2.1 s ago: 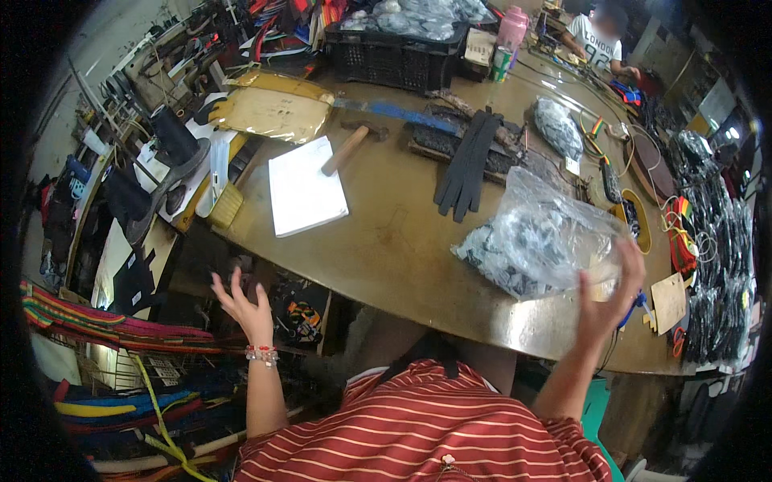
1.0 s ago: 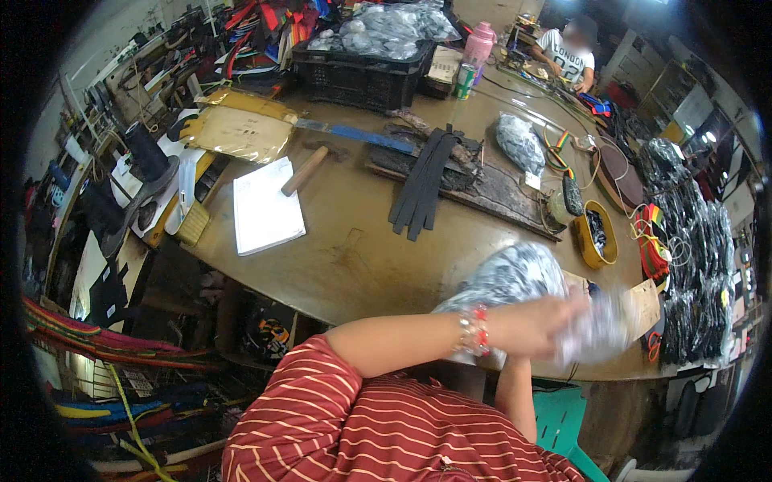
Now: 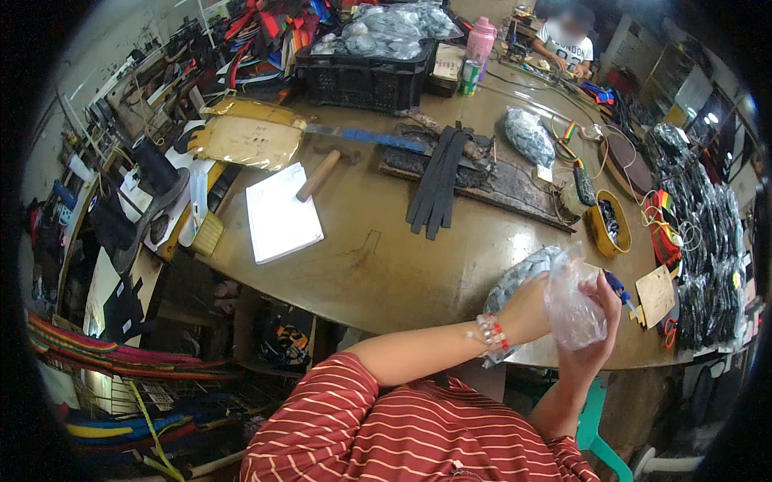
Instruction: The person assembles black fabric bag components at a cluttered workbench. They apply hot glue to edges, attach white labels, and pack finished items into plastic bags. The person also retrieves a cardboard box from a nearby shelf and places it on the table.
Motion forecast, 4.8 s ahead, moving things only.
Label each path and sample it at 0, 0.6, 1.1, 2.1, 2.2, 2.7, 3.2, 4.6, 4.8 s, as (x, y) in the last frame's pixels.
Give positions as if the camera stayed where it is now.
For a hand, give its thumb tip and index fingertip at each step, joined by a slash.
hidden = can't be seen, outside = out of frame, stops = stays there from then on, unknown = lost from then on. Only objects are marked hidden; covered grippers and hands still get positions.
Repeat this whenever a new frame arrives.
clear plastic bag of labels: (537, 299) (538, 309) (596, 240) (503, 266) (496, 291) (475, 285) (410, 47) hidden hidden
clear plastic bag of label ribbon: (528, 135) (528, 135) (528, 135) (528, 135) (528, 135) (528, 135) (528, 135) (502, 250) (471, 280)
left hand: (565, 315)/(571, 268) (565, 287)/(569, 265) (520, 290)/(525, 278) (509, 294)/(500, 283) (499, 290)/(489, 280) (463, 273)/(466, 269) (361, 211)/(354, 200) (463, 279)/(452, 229) (422, 305)/(425, 280)
right hand: (565, 318)/(600, 284) (523, 307)/(556, 278) (602, 258)/(595, 269) (510, 277)/(525, 265) (499, 288)/(515, 264) (494, 301)/(519, 273) (463, 64)/(441, 70) (568, 238)/(568, 231) (534, 295)/(533, 287)

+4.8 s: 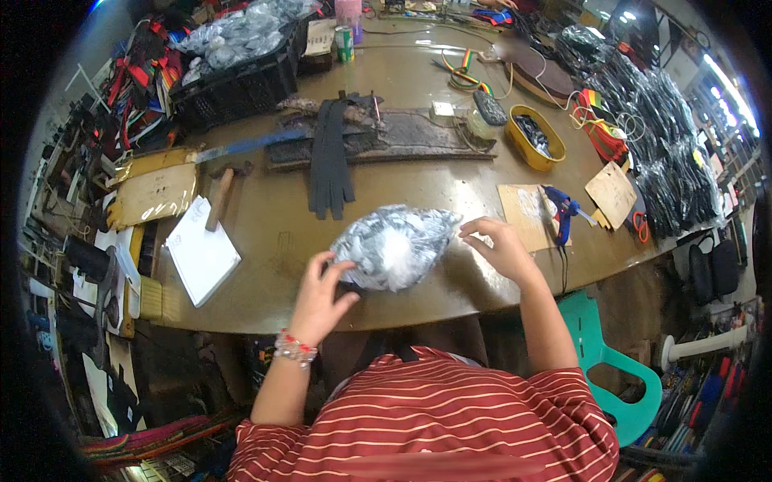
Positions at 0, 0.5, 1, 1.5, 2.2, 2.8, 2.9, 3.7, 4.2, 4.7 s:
clear plastic bag of label ribbon: (394, 246) (390, 242) (387, 241) (391, 244) (389, 237) (399, 242) (404, 250) (389, 255) (406, 271) (415, 267)
left hand: (352, 289)/(344, 263) (366, 249)/(373, 238) (386, 261)/(384, 254) (385, 250)/(383, 231) (398, 248)/(392, 249) (386, 250)/(384, 232) (380, 247)/(378, 229) (310, 204)/(313, 195) (414, 260)/(413, 248) (400, 262)/(410, 256)
right hand: (467, 238)/(463, 230) (418, 246)/(408, 241) (400, 264)/(398, 242) (412, 234)/(411, 223) (407, 239)/(409, 198) (410, 277)/(418, 264) (412, 313)/(416, 298) (446, 247)/(442, 232) (437, 297)/(440, 273) (455, 253)/(456, 259)

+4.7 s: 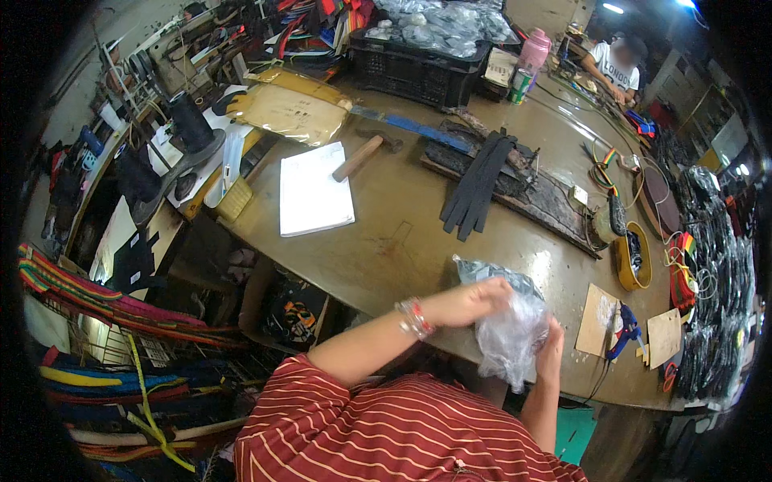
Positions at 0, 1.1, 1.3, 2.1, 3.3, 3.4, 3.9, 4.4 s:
clear plastic bag of label ribbon: (507, 316) (509, 293) (506, 296) (528, 300) (507, 295) (511, 294) (499, 291) (499, 291)
long printed label strip: hidden hidden hidden (565, 247) (637, 268) (620, 267) (531, 245) (520, 226)
left hand: (501, 305)/(509, 305) (471, 299)/(483, 263) (465, 318)/(479, 272) (555, 265)/(555, 244) (518, 254)/(523, 243) (523, 257)/(535, 233) (525, 211)/(525, 205) (506, 192)/(512, 196)
right hand: (538, 321)/(534, 327) (517, 316)/(525, 305) (530, 314)/(545, 301) (562, 270)/(565, 270) (628, 262)/(611, 268) (601, 258)/(590, 260) (529, 276)/(528, 284) (525, 285)/(534, 279)

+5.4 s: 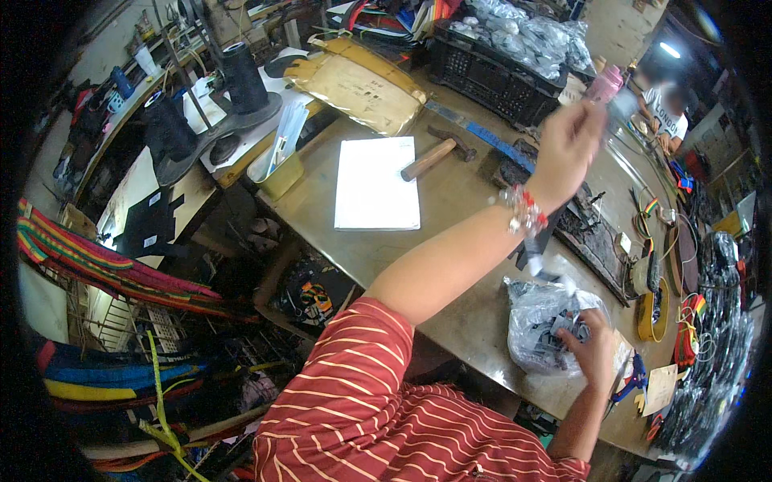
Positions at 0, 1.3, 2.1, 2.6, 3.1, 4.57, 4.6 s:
long printed label strip: (540, 247) (522, 241) (529, 239) (532, 247) (539, 250) stops
left hand: (599, 110)/(599, 129) (579, 202)/(570, 199) (579, 198)/(571, 197) (585, 201)/(577, 199) (594, 206)/(586, 207) (587, 204)/(577, 205) (584, 202)/(575, 203)
right hand: (565, 333)/(579, 317) (587, 213)/(586, 219) (601, 222)/(598, 228) (593, 214)/(590, 221) (600, 217)/(595, 224) (605, 227)/(605, 236) (605, 228)/(605, 237)

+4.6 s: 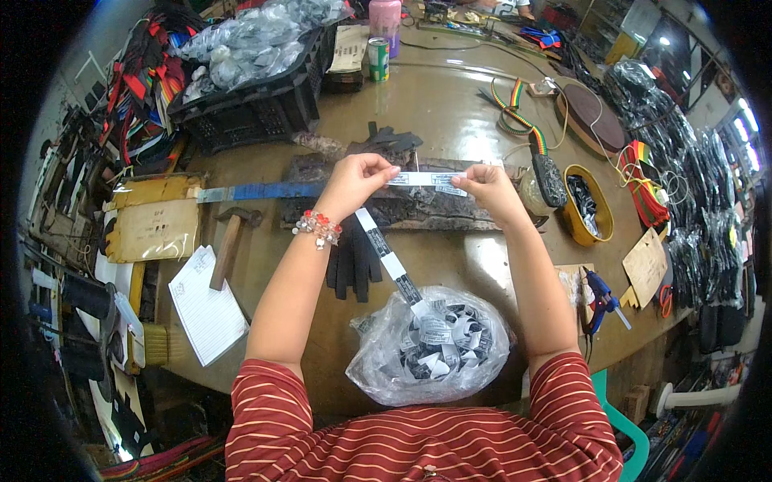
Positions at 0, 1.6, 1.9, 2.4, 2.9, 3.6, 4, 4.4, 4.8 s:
clear plastic bag of label ribbon: (431, 345) (431, 345) (431, 345) (431, 345) (431, 345) (431, 345) (432, 313) (451, 319) (437, 307)
long printed label strip: (386, 253) (395, 251) (386, 263) (417, 321) (407, 319) (407, 319) (407, 319) hidden hidden
left hand: (400, 170)/(394, 176) (402, 172)/(397, 169) (401, 183)/(402, 189) (396, 344)/(404, 333) (307, 328)/(312, 322) (218, 405)/(216, 396) (334, 361)/(332, 336) (359, 452)/(309, 307) (478, 324)/(475, 285)
right hand: (449, 176)/(456, 185) (444, 175)/(451, 182) (449, 190)/(461, 181) (455, 192)/(459, 186) (589, 159)/(596, 161) (408, 389)/(395, 377) (497, 324)/(510, 304) (593, 323)/(602, 298) (481, 367)/(503, 337)

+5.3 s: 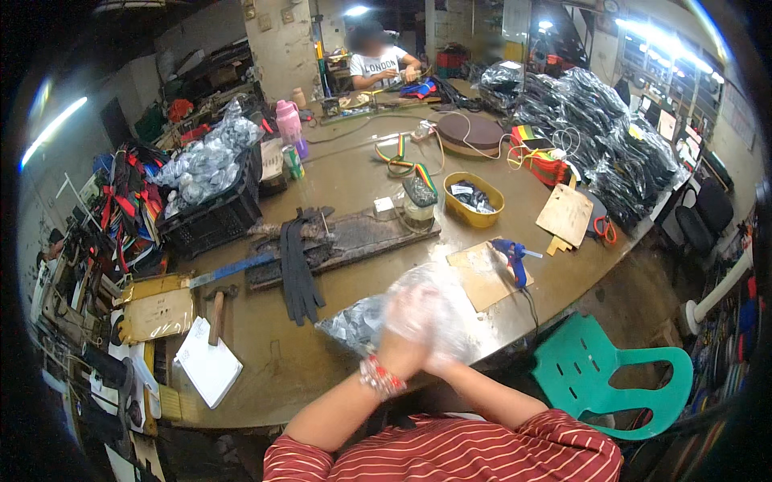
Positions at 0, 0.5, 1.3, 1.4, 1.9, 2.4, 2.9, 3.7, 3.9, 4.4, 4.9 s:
clear plastic bag of label ribbon: (396, 319) (415, 312) (375, 317) (377, 329) (386, 343) (351, 343) (199, 167) hidden hidden hidden hidden
bundle of taped cardboard templates: (156, 310) (156, 310) (156, 310) (156, 310) (156, 310) (156, 310) (156, 310) (124, 278) (118, 267) (373, 286) (416, 256)
left hand: (436, 321)/(433, 298) (401, 357)/(388, 330) (409, 341)/(395, 334) (386, 339)/(376, 337) (378, 348)/(372, 343) (296, 354)/(299, 344) (164, 184)/(153, 193) (130, 281)/(128, 291) (112, 293)/(112, 298) (323, 337)/(299, 300) (358, 249)/(350, 227)
right hand: (392, 350)/(420, 298) (440, 284)/(434, 281) (393, 310)/(395, 298) (380, 324)/(386, 295) (389, 349)/(378, 330) (422, 332)/(412, 325) (418, 334)/(414, 335) (353, 375)/(363, 361) (341, 362)/(346, 341) (477, 250)/(458, 186) (474, 235)/(473, 209)

